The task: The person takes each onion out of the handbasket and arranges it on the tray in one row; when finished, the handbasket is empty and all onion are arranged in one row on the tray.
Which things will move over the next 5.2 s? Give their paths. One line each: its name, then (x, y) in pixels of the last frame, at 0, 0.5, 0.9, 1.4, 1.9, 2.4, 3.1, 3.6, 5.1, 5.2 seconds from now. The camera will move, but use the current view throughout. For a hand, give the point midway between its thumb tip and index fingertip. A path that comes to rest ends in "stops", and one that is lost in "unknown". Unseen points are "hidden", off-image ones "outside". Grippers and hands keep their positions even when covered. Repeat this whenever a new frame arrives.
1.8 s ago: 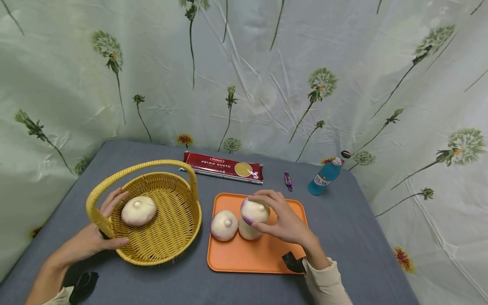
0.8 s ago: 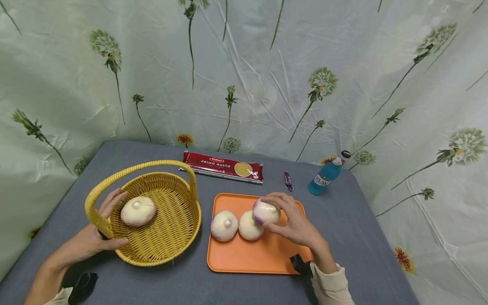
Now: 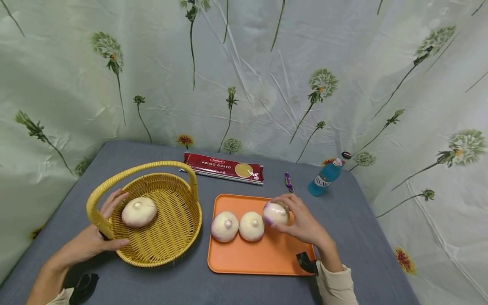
white and purple onion: (276, 213) (277, 216) (277, 220) (277, 222) (277, 223) (277, 224) (277, 225) stops
right hand: (269, 216) (271, 217) (271, 221) (270, 224) (271, 225) (270, 227) (269, 227) (268, 225) (216, 206) (211, 206)

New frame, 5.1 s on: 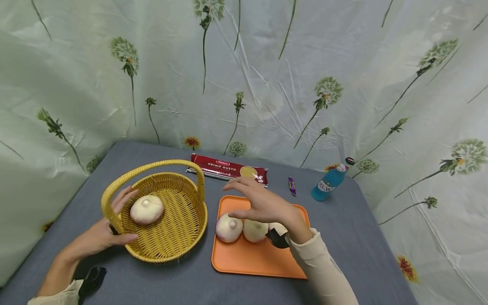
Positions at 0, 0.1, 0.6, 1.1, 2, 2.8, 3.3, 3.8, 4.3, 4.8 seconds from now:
white and purple onion: (146, 209) (146, 209) (146, 209) (146, 209) (147, 210) (146, 212) (150, 219) (153, 218) (157, 216) (162, 219)
right hand: (223, 205) (218, 205) (194, 209) (177, 212) (145, 213) (140, 219) (141, 225) (142, 224) (148, 221) (153, 223)

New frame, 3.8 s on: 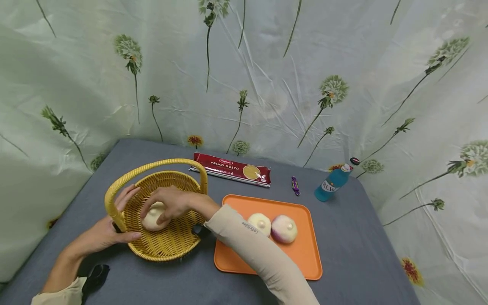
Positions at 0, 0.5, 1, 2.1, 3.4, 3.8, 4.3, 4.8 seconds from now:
white and purple onion: (156, 216) (160, 214) (165, 217) (193, 215) (257, 212) (263, 216) (277, 219) (290, 217)
right hand: (145, 222) (150, 219) (156, 222) (187, 224) (252, 216) (259, 220) (274, 223) (288, 220)

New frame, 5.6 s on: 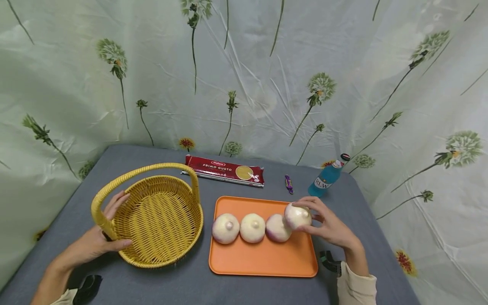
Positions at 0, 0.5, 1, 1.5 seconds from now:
white and purple onion: (297, 216) (306, 217) (307, 219) (307, 225)

